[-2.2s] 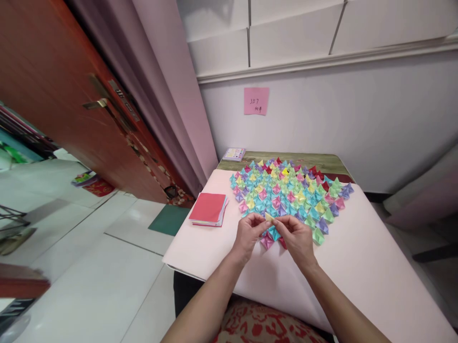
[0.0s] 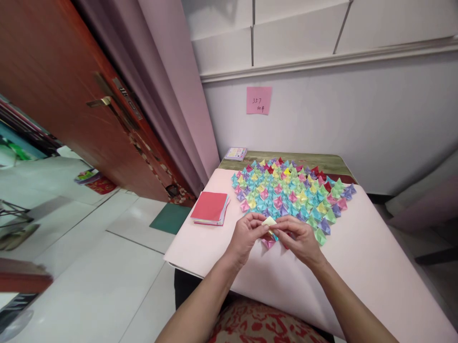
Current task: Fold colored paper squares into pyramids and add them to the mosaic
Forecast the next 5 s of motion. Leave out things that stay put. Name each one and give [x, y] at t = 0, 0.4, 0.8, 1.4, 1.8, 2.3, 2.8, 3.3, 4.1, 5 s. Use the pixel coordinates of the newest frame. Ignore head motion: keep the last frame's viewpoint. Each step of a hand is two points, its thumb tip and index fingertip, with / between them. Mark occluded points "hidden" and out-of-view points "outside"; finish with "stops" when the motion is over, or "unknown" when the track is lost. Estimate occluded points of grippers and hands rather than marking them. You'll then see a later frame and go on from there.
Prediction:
pale yellow paper pyramid: [269, 222] [270, 228] [272, 232] [270, 228] [269, 228] [268, 227] [273, 227] [272, 230] [274, 234] [273, 234]
left hand: [270, 226]/[264, 220] [272, 230]/[264, 222] [271, 232]/[273, 233] [268, 226]/[265, 228] [269, 223]/[268, 226] [271, 221]/[270, 225] [273, 228]/[271, 222] [267, 228]/[271, 228] [272, 234]/[275, 231] [271, 241]/[278, 230]
right hand: [275, 231]/[270, 230] [271, 234]/[267, 227] [272, 233]/[273, 240] [271, 238]/[270, 216] [271, 236]/[270, 216] [275, 229]/[270, 226] [285, 223]/[282, 224] [281, 235]/[276, 232] [277, 231]/[276, 237] [280, 234]/[283, 242]

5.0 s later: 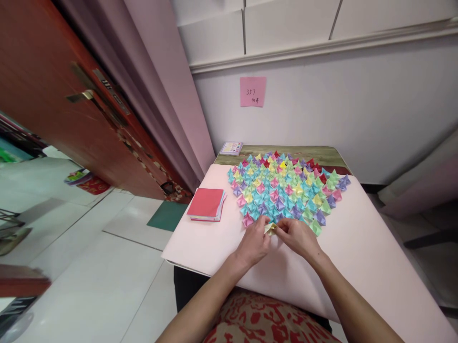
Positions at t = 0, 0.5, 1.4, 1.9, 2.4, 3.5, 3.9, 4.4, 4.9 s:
pale yellow paper pyramid: [270, 228] [266, 226] [260, 226] [300, 175] [308, 143] [279, 150] stops
left hand: [267, 235]/[274, 224] [259, 224]/[266, 224] [252, 219]/[256, 220] [236, 223]/[235, 215] [237, 225]/[238, 214] [233, 229]/[236, 219] [237, 226]/[239, 213] [228, 219]/[233, 219] [219, 208]/[212, 203]
right hand: [276, 227]/[279, 235] [275, 228]/[276, 236] [271, 231]/[268, 234] [306, 181]/[305, 182] [312, 146]/[313, 147] [281, 149]/[284, 147] [297, 134]/[295, 140] [294, 246]/[292, 250] [284, 256]/[280, 260]

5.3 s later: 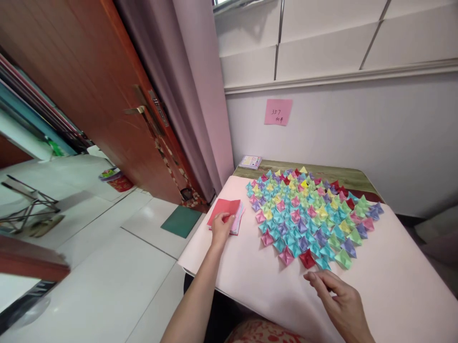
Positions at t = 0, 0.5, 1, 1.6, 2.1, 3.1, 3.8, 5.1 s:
red paper square: [225, 211] [224, 209] [242, 217] [283, 235] [286, 235] [299, 239] [286, 234] [292, 240]
right hand: [311, 280]/[307, 283] [304, 282]/[301, 287] [297, 285]/[296, 290] [301, 236]/[292, 224] [306, 237]/[302, 223] [315, 246]/[310, 228] [315, 223]/[312, 213] [303, 249]/[296, 249]

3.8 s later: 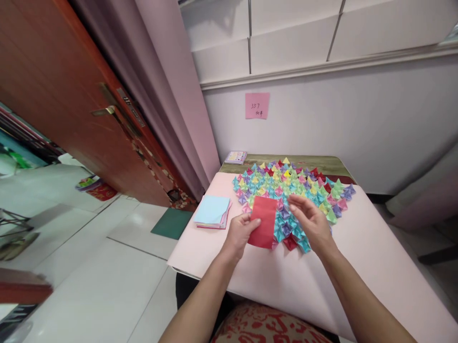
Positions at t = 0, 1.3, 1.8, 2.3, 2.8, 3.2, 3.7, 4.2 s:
red paper square: [263, 222] [268, 226] [265, 220] [260, 217] [267, 216] [268, 215] [272, 216] [268, 219]
left hand: [264, 221]/[264, 220] [266, 218]/[264, 208] [265, 221]/[260, 217] [262, 216]/[258, 210] [264, 216]/[265, 223] [271, 221]/[270, 219] [281, 231]/[276, 221] [266, 219]/[264, 214]
right hand: [289, 208]/[288, 200] [279, 233]/[274, 234] [282, 232]/[273, 220] [281, 235]/[275, 227] [281, 232]/[279, 218] [286, 234]/[279, 232] [283, 228]/[280, 223] [278, 222]/[279, 227]

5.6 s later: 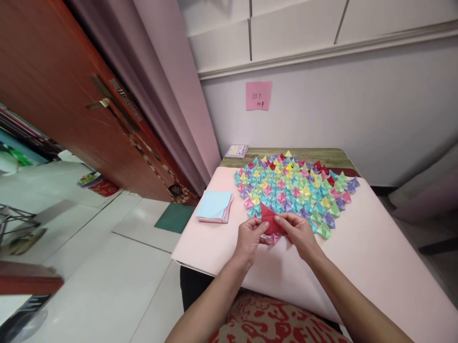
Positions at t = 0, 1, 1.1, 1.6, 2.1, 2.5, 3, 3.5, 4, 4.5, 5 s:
left hand: [271, 222]/[268, 225] [261, 217]/[261, 214] [261, 217]/[261, 215] [263, 216]/[264, 216] [266, 217]/[265, 217] [268, 218]/[267, 218] [266, 219]/[265, 219] [261, 216]/[261, 217] [263, 219]/[264, 214] [263, 217]/[265, 213] [277, 240]/[273, 220]
right hand: [276, 218]/[274, 220] [275, 232]/[274, 231] [275, 232]/[274, 230] [279, 227]/[279, 228] [281, 225]/[275, 219] [285, 227]/[274, 218] [276, 236]/[275, 224] [273, 233]/[272, 228] [270, 235]/[266, 230] [272, 232]/[267, 229] [274, 229]/[269, 228]

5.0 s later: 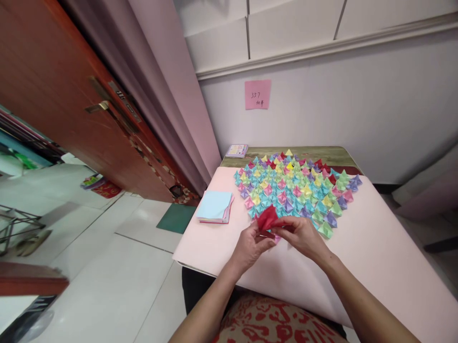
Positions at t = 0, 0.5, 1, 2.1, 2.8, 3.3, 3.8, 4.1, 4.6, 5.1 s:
left hand: [277, 241]/[273, 221] [271, 228]/[278, 234] [265, 220]/[266, 223] [257, 217]/[268, 218] [270, 227]/[259, 211] [269, 230]/[268, 218] [271, 227]/[269, 224] [272, 226]/[265, 218] [271, 231]/[268, 216] [272, 232]/[271, 221]
right hand: [275, 230]/[269, 229] [271, 225]/[273, 224] [272, 220]/[272, 226] [274, 236]/[269, 234] [279, 226]/[280, 217] [278, 227]/[275, 218] [276, 226]/[275, 221] [279, 225]/[275, 217] [275, 228]/[278, 226] [275, 232]/[275, 230]

